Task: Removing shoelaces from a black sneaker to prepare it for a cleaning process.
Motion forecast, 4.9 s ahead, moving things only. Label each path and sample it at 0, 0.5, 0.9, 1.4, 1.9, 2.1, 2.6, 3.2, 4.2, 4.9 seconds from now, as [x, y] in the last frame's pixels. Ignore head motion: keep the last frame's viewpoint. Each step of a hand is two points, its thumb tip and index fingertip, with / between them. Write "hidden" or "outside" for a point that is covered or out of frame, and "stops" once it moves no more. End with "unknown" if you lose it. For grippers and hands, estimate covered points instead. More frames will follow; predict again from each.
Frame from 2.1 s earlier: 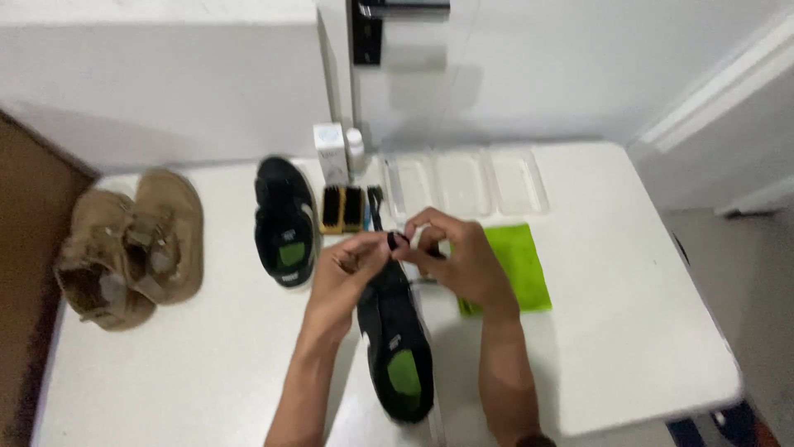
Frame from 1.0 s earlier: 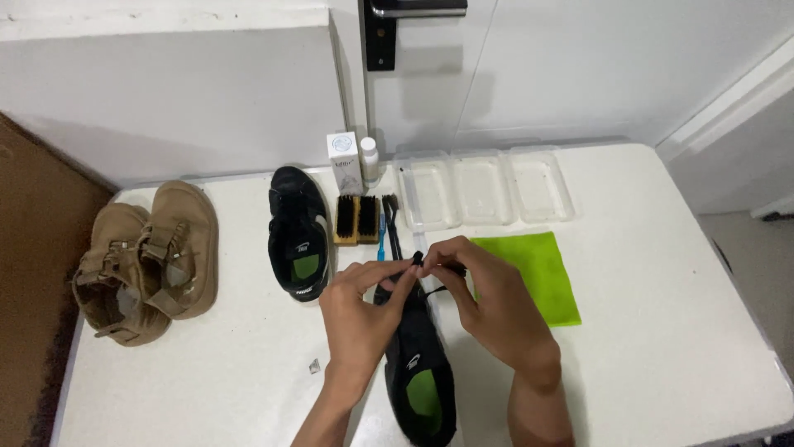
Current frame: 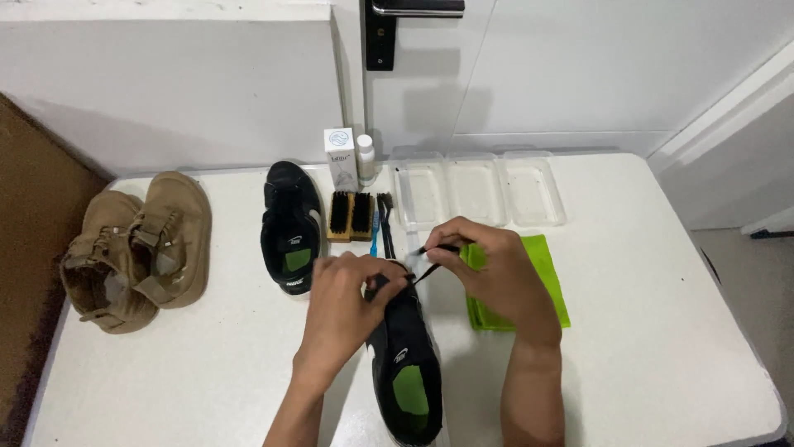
black shoelace: [419, 271] [411, 260] [401, 246] [409, 259] [410, 261] [418, 265] [384, 252] [411, 280] [393, 271] [396, 267]
left hand: [406, 284]/[408, 277] [410, 271]/[412, 264] [385, 250]/[390, 241] [404, 260]/[411, 269] [399, 256]/[398, 252] [417, 276]/[419, 257] [378, 247]/[382, 235] [399, 289]/[415, 290] [391, 259]/[400, 267] [390, 276]/[393, 275]
right hand: [427, 257]/[426, 247] [411, 272]/[405, 255] [415, 264]/[411, 244] [413, 255]/[403, 246] [410, 257]/[404, 246] [414, 256]/[407, 247] [403, 271]/[401, 246] [428, 268]/[406, 255] [391, 314]/[390, 297] [399, 267]/[395, 267]

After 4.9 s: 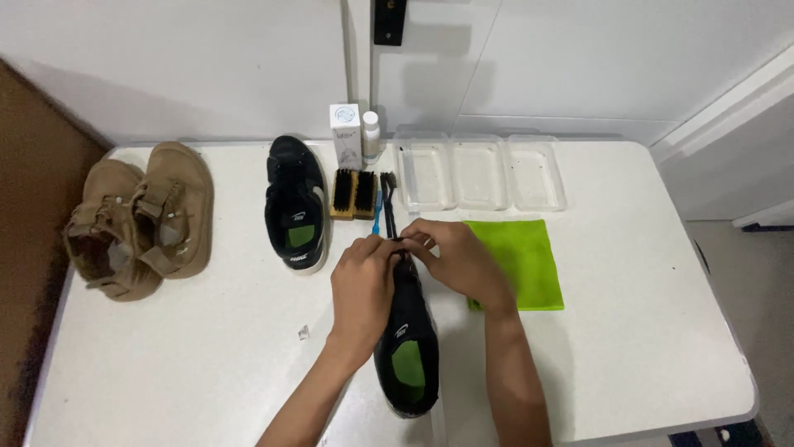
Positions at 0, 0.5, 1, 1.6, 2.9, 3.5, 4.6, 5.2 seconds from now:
black shoelace: [399, 246] [387, 248] [390, 262] [396, 301] [405, 322] [406, 324] [405, 350] hidden
left hand: [395, 255]/[398, 253] [382, 257]/[383, 243] [384, 268]/[391, 257] [396, 312]/[367, 273] [389, 303]/[368, 263] [378, 307]/[373, 262] [405, 320]/[410, 288] [393, 323]/[409, 296]
right hand: [404, 245]/[400, 245] [384, 258]/[386, 234] [390, 266]/[388, 247] [400, 296]/[393, 294] [397, 333]/[385, 308] [415, 260]/[411, 250] [407, 377]/[393, 358] [381, 348]/[371, 337]

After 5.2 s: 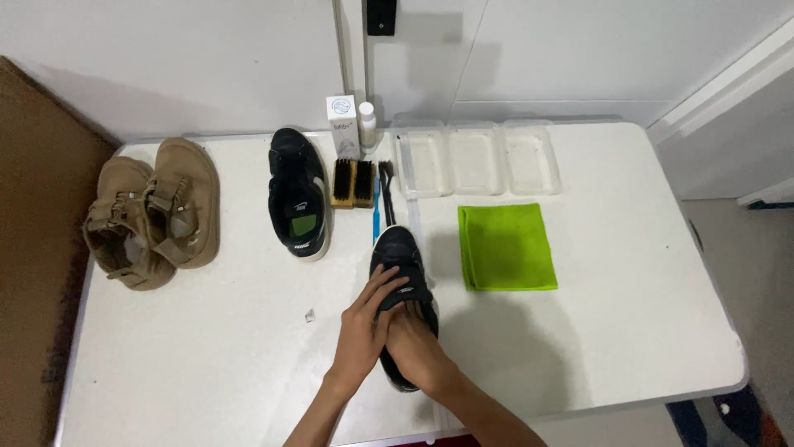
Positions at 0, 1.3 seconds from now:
left hand: [391, 302]/[406, 278] [390, 318]/[404, 300]
right hand: [383, 327]/[373, 318] [428, 333]/[427, 288]

